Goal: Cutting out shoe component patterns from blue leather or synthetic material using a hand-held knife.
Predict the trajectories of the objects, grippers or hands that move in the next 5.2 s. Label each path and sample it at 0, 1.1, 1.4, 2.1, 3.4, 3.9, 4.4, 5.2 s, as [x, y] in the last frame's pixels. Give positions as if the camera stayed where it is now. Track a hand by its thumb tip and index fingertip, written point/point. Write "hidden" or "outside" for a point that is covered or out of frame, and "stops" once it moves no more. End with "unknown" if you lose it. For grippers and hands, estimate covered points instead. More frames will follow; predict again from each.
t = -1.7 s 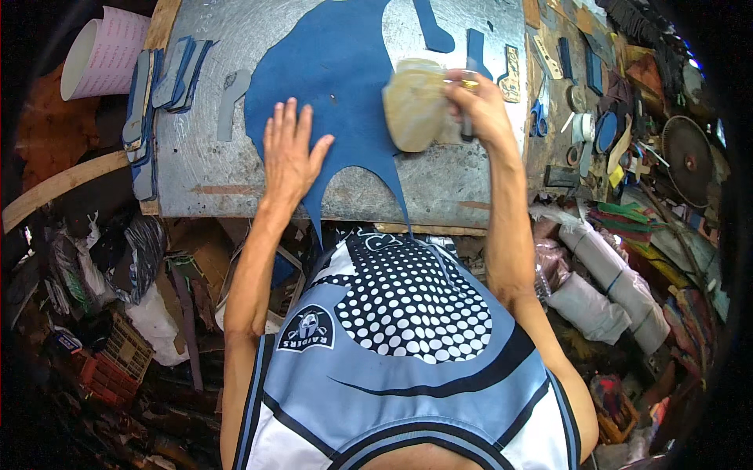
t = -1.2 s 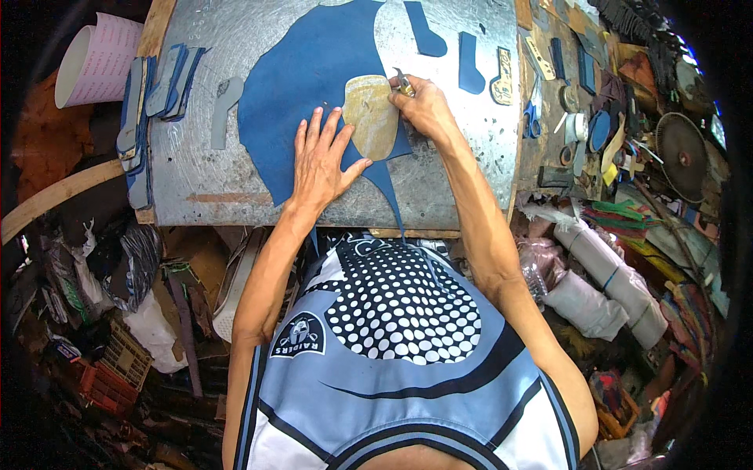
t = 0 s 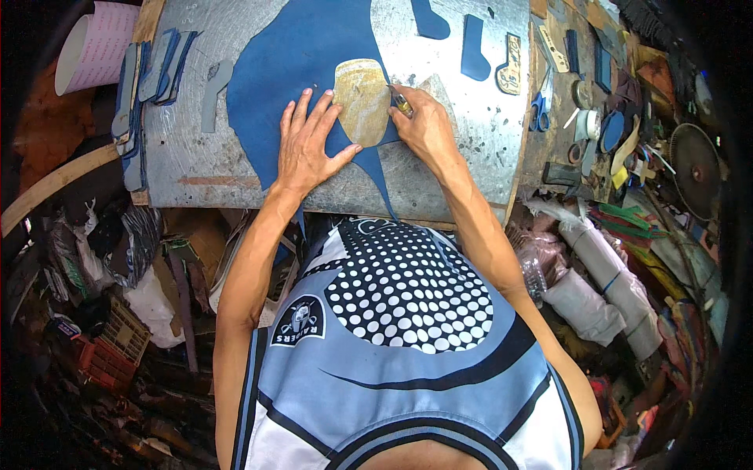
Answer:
metal cutting knife: [401, 103] [358, 108] [375, 101] [377, 104] [385, 148] [394, 148] [400, 138] [407, 126]
right hand: [394, 111]/[396, 88] [359, 114]/[362, 96] [374, 109]/[377, 89] [374, 114]/[378, 96] [388, 155]/[386, 137] [399, 154]/[392, 139] [411, 142]/[394, 130] [419, 122]/[403, 119]

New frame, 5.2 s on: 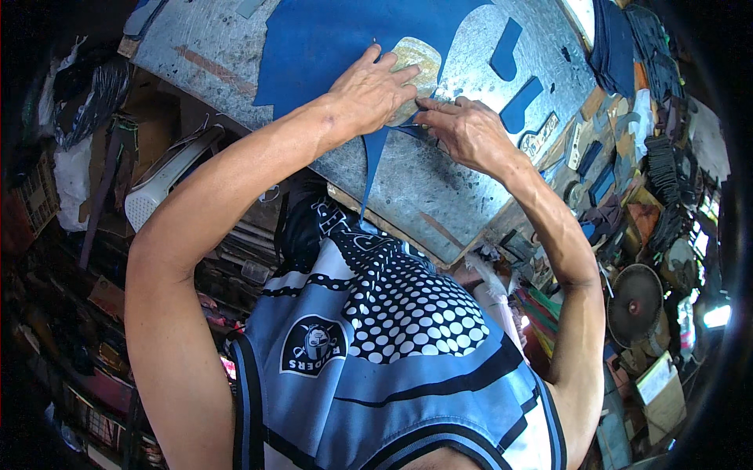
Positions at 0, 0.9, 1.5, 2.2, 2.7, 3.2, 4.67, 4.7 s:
metal cutting knife: [421, 128] [429, 105] [435, 88] [425, 142] [428, 166] [430, 194] [415, 70] [414, 69]
left hand: [389, 112]/[406, 90] [373, 116]/[397, 94] [369, 121]/[397, 99] [374, 116]/[404, 95] [393, 112]/[417, 92] [399, 121]/[412, 105] [400, 126]/[405, 114] [400, 125]/[405, 114]
right hand: [435, 131]/[422, 120] [441, 101]/[420, 96] [450, 84]/[433, 80] [431, 153]/[430, 137] [414, 161]/[419, 139] [425, 199]/[430, 177] [434, 75]/[420, 68] [435, 74]/[419, 66]

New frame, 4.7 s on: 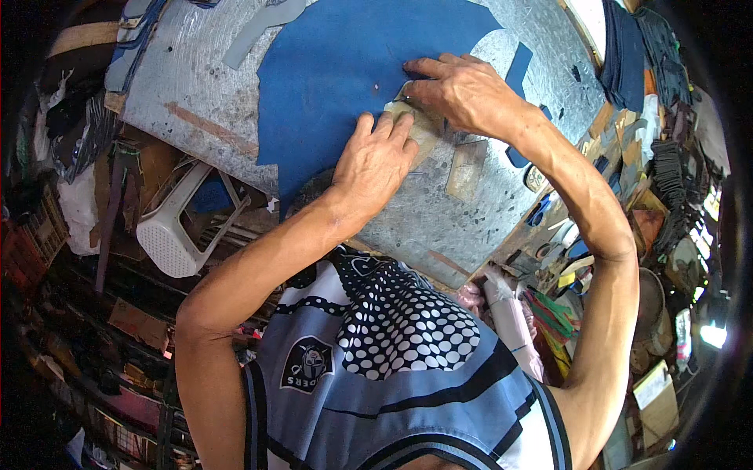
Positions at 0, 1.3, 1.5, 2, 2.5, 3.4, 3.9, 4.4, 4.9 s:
tan oval pattern template: [414, 129] [414, 129] [414, 129] [414, 129] [414, 129] [414, 129] [414, 129] [414, 129] [432, 133]
metal cutting knife: [407, 94] [431, 77] [435, 78] [438, 85] [453, 98] [452, 121] [443, 140] [451, 155] [446, 160]
left hand: [394, 157]/[399, 143] [398, 151]/[405, 138] [399, 149]/[405, 137] [398, 143]/[419, 120] [393, 144]/[417, 122] [393, 142]/[422, 121] [391, 139]/[423, 118] [389, 149]/[409, 121] [396, 141]/[401, 104]
right hand: [430, 99]/[412, 90] [448, 75]/[430, 66] [449, 79]/[435, 69] [451, 93]/[437, 77] [463, 111]/[457, 96] [454, 127]/[454, 111] [447, 150]/[447, 136] [447, 164]/[455, 143] [442, 143]/[436, 141]

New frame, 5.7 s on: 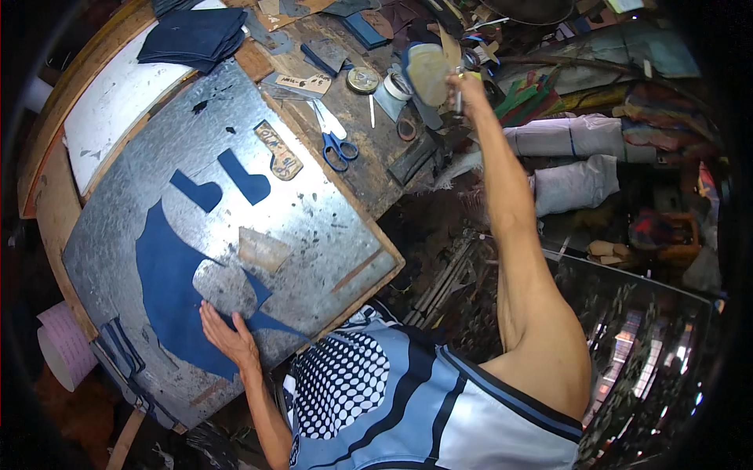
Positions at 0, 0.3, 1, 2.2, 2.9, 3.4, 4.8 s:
large blue leather sheet: [174, 288] [174, 288] [174, 288] [197, 310] [215, 316] [235, 333] [226, 335]
tan oval pattern template: [428, 74] [436, 68] [477, 63] [310, 248] [311, 250] [311, 251] [326, 237]
metal cutting knife: [458, 94] [462, 84] [488, 93] [355, 254] [355, 255] [356, 259] [372, 242]
oval blue leather piece: [407, 66] [415, 65] [422, 62] stops
left hand: [233, 313]/[207, 303] [235, 317]/[210, 306] [243, 323]/[220, 308] [199, 363]/[193, 355] [231, 369]/[216, 360] [247, 397]/[231, 388] [208, 326]/[181, 324]
right hand: [443, 78]/[445, 75] [450, 70]/[452, 69] [484, 74]/[487, 74] [333, 238]/[335, 224] [333, 238]/[335, 226] [333, 242]/[336, 226] [346, 227]/[344, 203]

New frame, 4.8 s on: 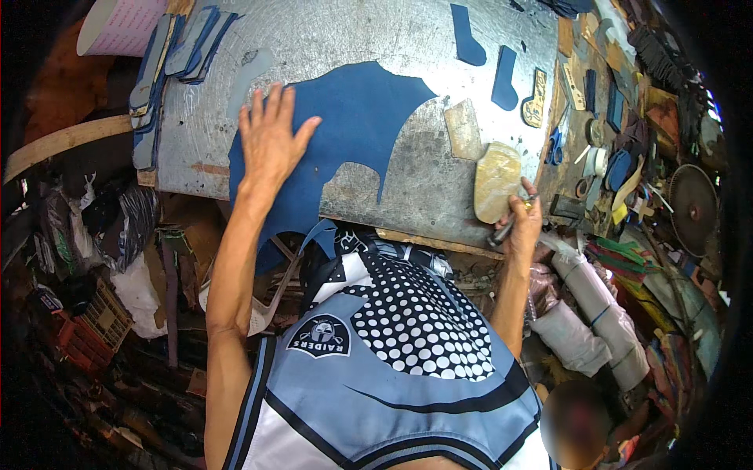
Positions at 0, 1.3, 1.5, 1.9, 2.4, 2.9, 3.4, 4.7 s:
large blue leather sheet: [320, 147] [350, 140] stops
tan oval pattern template: [497, 183] [521, 178] stops
metal cutting knife: [509, 223] [486, 136] [515, 127] [546, 117] [549, 115] [529, 126] [468, 177] [460, 189]
grey sock-shaped pattern template: [247, 75] [247, 75] [247, 75] [247, 75] [247, 75] [247, 75] [263, 69] [436, 150]
left hand: [316, 121]/[289, 90] [292, 138]/[276, 142] [275, 148]/[259, 160] [278, 148]/[256, 157] [274, 149]/[253, 159] [263, 110]/[245, 102] [247, 89]/[246, 68] [381, 142]/[383, 116]
right hand: [512, 195]/[520, 179] [474, 137]/[491, 118] [505, 124]/[523, 114] [531, 113]/[551, 117] [532, 110]/[549, 113] [512, 123]/[527, 115] [453, 166]/[470, 151] [441, 182]/[439, 172]

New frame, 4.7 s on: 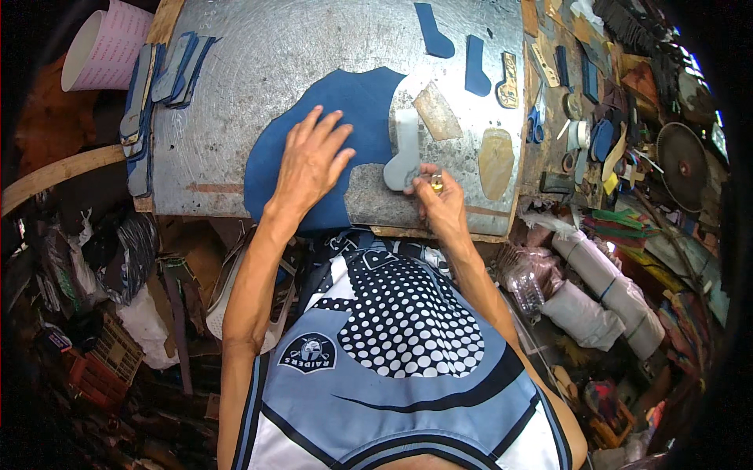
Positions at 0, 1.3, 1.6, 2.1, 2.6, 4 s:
metal cutting knife: [435, 184] [412, 174] [408, 177] [404, 177] [395, 161] [385, 116]
grey sock-shaped pattern template: [404, 150] [376, 123] [376, 126] [373, 125] [370, 141] [370, 141]
right hand: [414, 181]/[413, 171] [400, 174]/[403, 150] [397, 178]/[398, 153] [394, 177]/[394, 152] [406, 178]/[401, 153] [385, 123]/[388, 110]

